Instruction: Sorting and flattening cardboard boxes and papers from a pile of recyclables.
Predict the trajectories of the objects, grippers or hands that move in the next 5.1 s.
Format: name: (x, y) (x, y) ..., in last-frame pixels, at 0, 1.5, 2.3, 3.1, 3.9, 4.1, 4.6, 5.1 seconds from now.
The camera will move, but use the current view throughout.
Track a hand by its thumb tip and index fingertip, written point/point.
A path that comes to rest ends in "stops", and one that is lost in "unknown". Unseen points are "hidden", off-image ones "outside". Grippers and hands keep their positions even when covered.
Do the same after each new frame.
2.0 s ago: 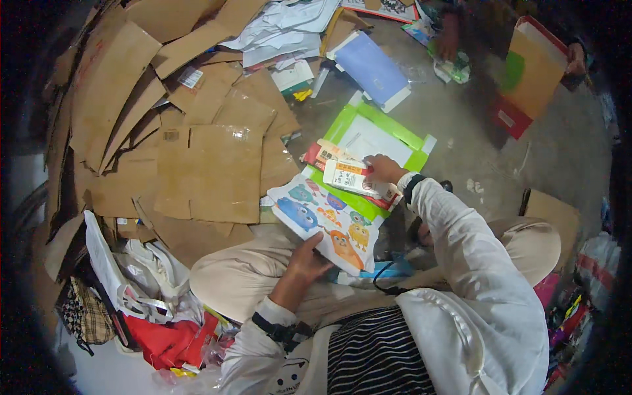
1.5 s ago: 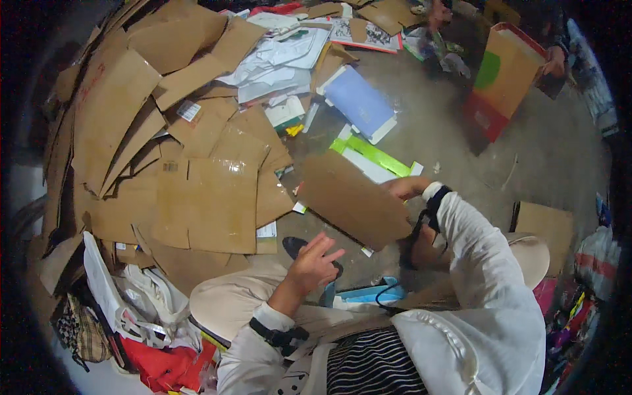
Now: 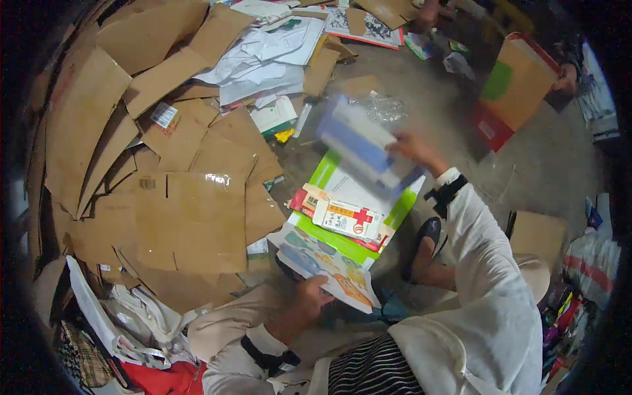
flattened box with green cartoon print and brown reverse: (341, 237) (321, 242) (339, 242) (348, 235) (362, 201) (357, 191) (351, 189) (360, 187)
flattened blue carton: (367, 148) hidden (372, 169) (372, 169) hidden hidden hidden hidden
flattened white and teal carton: (274, 116) (263, 124) (344, 198) (362, 188) hidden hidden hidden hidden
left hand: (333, 299)/(329, 284) (333, 279)/(333, 274) (328, 281)/(331, 269) (337, 269)/(338, 252) (357, 247)/(355, 214) (353, 242)/(354, 210) (356, 238)/(354, 210) (357, 234)/(357, 203)
right hand: (388, 147)/(385, 138) (273, 118)/(286, 110) (378, 223)/(373, 217) (353, 214)/(353, 215) (396, 166)/(404, 153) (381, 175)/(393, 152) (378, 178)/(387, 155) (399, 194)/(403, 197)

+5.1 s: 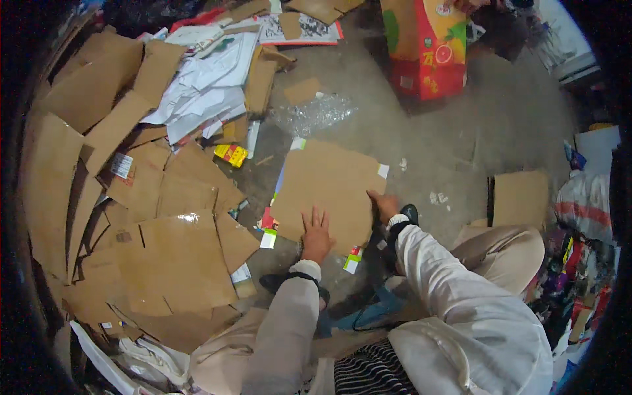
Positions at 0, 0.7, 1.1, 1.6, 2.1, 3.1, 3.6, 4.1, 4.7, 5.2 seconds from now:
flattened box with green cartoon print and brown reverse: (328, 193) (328, 165) (340, 152) (342, 162) (345, 174) (337, 203) (330, 188) (351, 111) (340, 148) (342, 144)
large taped brown cardboard box: (176, 265) (176, 265) (176, 265) (176, 265) (176, 265) (175, 264) (190, 283) (231, 271) (245, 274) (260, 223)
left hand: (335, 240)/(328, 210) (285, 207)/(268, 203) (213, 244)/(213, 236) (195, 243)/(181, 228) (251, 207)/(254, 197) (196, 233)/(192, 218) (195, 265)/(195, 258) (268, 270)/(261, 263) (261, 262)/(251, 248) (262, 233)/(256, 230)
right hand: (369, 191)/(375, 192) (377, 159)/(374, 152) (394, 156)/(386, 150) (399, 167)/(392, 158) (404, 174)/(395, 173) (387, 190)/(381, 187) (385, 176)/(377, 171) (415, 153)/(400, 138) (379, 200)/(389, 167) (424, 156)/(412, 146)

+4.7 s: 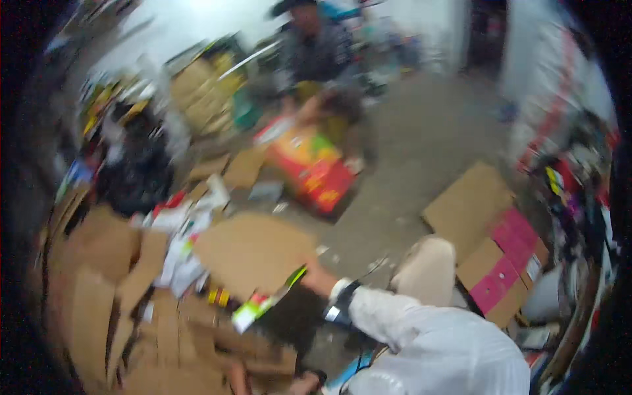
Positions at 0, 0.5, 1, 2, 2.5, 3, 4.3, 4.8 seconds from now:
flattened box with green cartoon print and brown reverse: (257, 255) (261, 252) (288, 254) (256, 262) (270, 257) (270, 275) (285, 303) (295, 294)
large taped brown cardboard box: (247, 360) (252, 321) (255, 317) (262, 326) (267, 327) (254, 330) (293, 319) (291, 319)
left hand: (252, 346)/(245, 339) (250, 328)/(249, 329) (254, 323)/(253, 324) (251, 324)/(254, 326) (263, 321)/(263, 321) (251, 322)/(255, 320) (291, 325)/(293, 323) (296, 325)/(300, 326)
right hand: (297, 276)/(295, 253) (305, 236)/(300, 234) (326, 230)/(322, 224) (279, 245)/(281, 240) (283, 235)/(282, 228) (302, 296)/(303, 290) (296, 304)/(284, 288) (296, 290)/(287, 282)

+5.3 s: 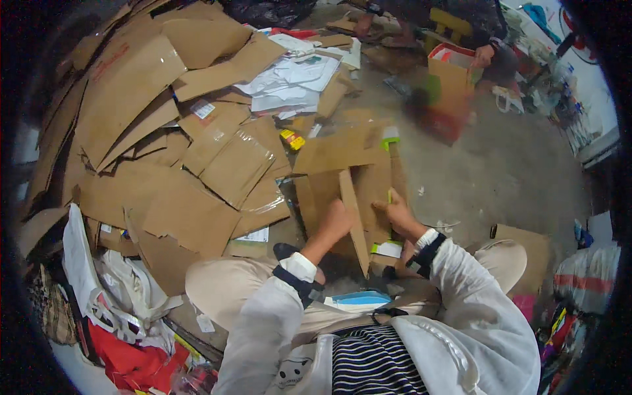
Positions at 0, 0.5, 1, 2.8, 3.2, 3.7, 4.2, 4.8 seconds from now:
large taped brown cardboard box: (341, 193) (349, 204) (353, 213) (347, 253) (347, 253) (360, 210) (374, 215) (365, 213)
left hand: (354, 209)/(347, 212) (376, 216)/(368, 194) (338, 245)/(328, 224) (214, 181)/(218, 178) (224, 161)/(228, 157) (309, 219)/(310, 219) (354, 271)/(353, 266) (363, 262)/(364, 262)
right hand: (375, 202)/(376, 192) (401, 199)/(398, 197) (379, 241)/(381, 218) (307, 95)/(299, 97) (291, 156)/(290, 153) (347, 257)/(349, 255) (379, 254)/(378, 246) (371, 252)/(369, 245)

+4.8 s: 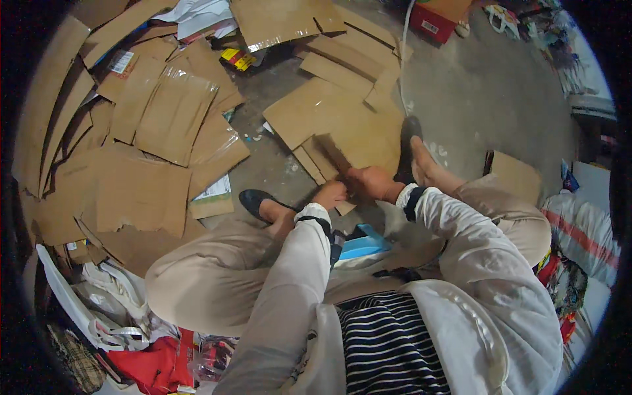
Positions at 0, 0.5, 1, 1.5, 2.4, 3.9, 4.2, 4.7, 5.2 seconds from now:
large taped brown cardboard box: (341, 136) (335, 135) (335, 134) (331, 137) (332, 132) (347, 169) (347, 169) (335, 135) (330, 139)
smaller flattened brown cardboard box: (288, 18) (288, 18) (288, 18) (288, 18) (288, 18) (260, 94) (242, 124) (219, 175) (272, 187)
left hand: (344, 193)/(345, 192) (312, 183)/(311, 181) (270, 126)/(283, 127) (279, 120)/(283, 116) (295, 128)/(292, 124) (198, 122)/(201, 122) (201, 148)/(209, 140) (194, 181)/(191, 176) (238, 191)/(244, 187)
right hand: (354, 186)/(350, 177) (343, 196)/(330, 175) (295, 152)/(297, 125) (312, 126)/(311, 118) (306, 136)/(302, 123) (320, 97)/(314, 95) (293, 103)/(280, 102) (309, 180)/(309, 170) (338, 157)/(337, 153)

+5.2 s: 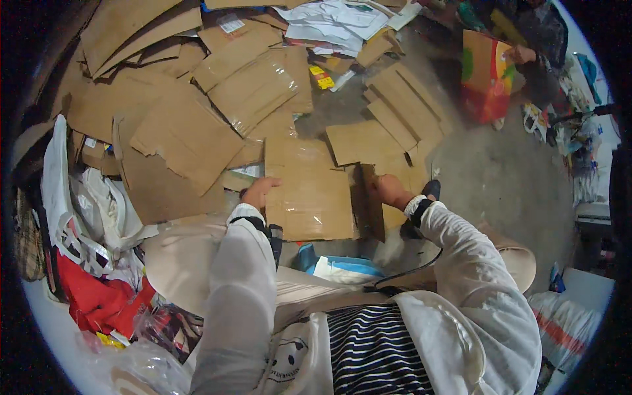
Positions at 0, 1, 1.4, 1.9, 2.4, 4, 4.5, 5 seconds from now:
smaller flattened brown cardboard box: (311, 190) (325, 190) (329, 190) (333, 194) (326, 184) (330, 192) (315, 171) (326, 171)
left hand: (281, 180)/(285, 181) (300, 200)/(302, 188) (308, 187)/(306, 182) (322, 192)/(322, 191) (324, 190)/(325, 188) (322, 211)/(320, 206) (346, 195)/(345, 170) (354, 186)/(355, 166)
right hand: (373, 189)/(373, 186) (376, 191)/(375, 186) (372, 193)/(370, 187) (373, 195)/(368, 177) (368, 207)/(370, 169) (375, 207)/(382, 183) (376, 210)/(380, 193) (382, 213)/(376, 211)

